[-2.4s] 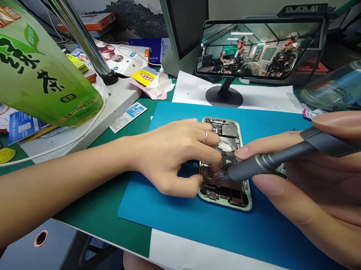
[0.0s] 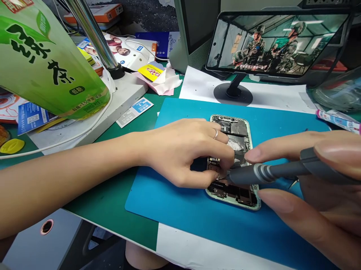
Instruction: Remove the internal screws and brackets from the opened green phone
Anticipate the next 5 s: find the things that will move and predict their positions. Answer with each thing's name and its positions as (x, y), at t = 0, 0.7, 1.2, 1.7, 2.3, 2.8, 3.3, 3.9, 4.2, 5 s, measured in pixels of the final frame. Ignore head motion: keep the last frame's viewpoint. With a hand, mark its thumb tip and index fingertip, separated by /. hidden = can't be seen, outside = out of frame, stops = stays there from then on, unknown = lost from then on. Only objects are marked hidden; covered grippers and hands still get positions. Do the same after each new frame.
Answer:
gray precision screwdriver: (288, 170) hidden hidden hidden (307, 169) (254, 97) (199, 82) outside outside (351, 105)
left hand: (211, 169)/(219, 176) (212, 169)/(217, 176) (212, 171)/(214, 177) (213, 169)/(214, 176) (220, 154)/(222, 164) (189, 70)/(196, 80) (184, 72)/(189, 81) (227, 131)/(226, 129) (249, 148)/(243, 141) (240, 137)/(240, 139)

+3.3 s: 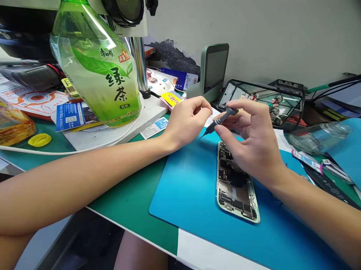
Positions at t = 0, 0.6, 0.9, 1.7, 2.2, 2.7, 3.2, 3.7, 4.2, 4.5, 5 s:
gray precision screwdriver: (219, 121) (319, 149) (313, 154) (307, 154) (306, 154) (307, 154) (305, 154) (307, 154) (309, 156) stops
left hand: (207, 110)/(210, 117) (236, 157)/(234, 156) (252, 171)/(246, 166) (245, 163)/(244, 165) (244, 164)/(242, 166) (243, 164)/(240, 168) (243, 165)/(241, 168) stops
right hand: (216, 131)/(226, 106) (304, 160)/outside (307, 160)/(353, 134) (299, 159)/(343, 133) (296, 159)/(342, 132) (295, 159)/(338, 132) (298, 160)/(339, 134) (300, 161)/(344, 136) (305, 169)/(355, 143) (356, 187)/outside (295, 161)/(340, 134)

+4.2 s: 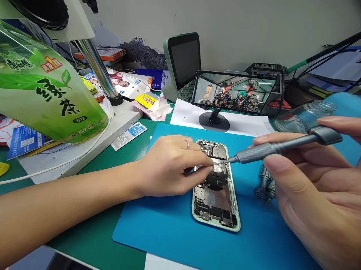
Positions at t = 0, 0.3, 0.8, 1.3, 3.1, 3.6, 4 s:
gray precision screwdriver: (279, 147) (279, 148) (279, 148) (279, 148) (263, 161) (238, 179) (238, 179)
left hand: (211, 165)/(210, 170) (211, 165)/(210, 170) (211, 165)/(211, 169) (210, 165)/(210, 169) (200, 174)/(217, 146) (201, 186)/(219, 152) (200, 185)/(219, 153)
right hand: (274, 163)/(326, 125) (328, 180)/outside (262, 156)/(309, 115) (270, 163)/(317, 122) (247, 170)/(281, 127) (225, 187)/(232, 149) (226, 187)/(228, 172)

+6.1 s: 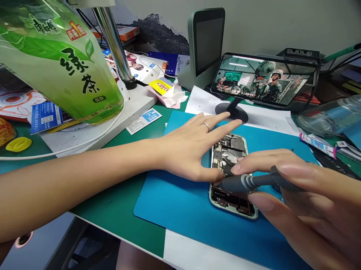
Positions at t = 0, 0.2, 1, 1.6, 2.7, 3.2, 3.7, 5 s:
gray precision screwdriver: hidden hidden (311, 160) (324, 142) (239, 104) (231, 105) (322, 129) (293, 140)
left hand: (221, 175)/(241, 122) (223, 168)/(243, 122) (196, 118)/(207, 115) (205, 120)/(204, 123) (199, 108)/(201, 113) (196, 107)/(201, 109) (222, 137)/(227, 135) (238, 157)/(232, 159)

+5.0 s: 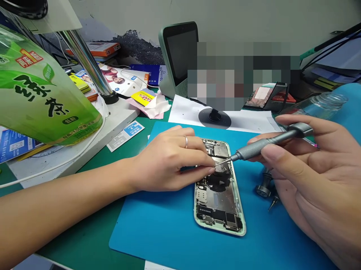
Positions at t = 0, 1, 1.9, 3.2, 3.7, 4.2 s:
gray precision screwdriver: (266, 144) hidden (283, 154) hidden hidden hidden
left hand: (215, 167)/(210, 168) (210, 166)/(208, 171) (209, 166)/(204, 170) (206, 166)/(208, 167) (207, 168)/(204, 173) (196, 165)/(213, 137)

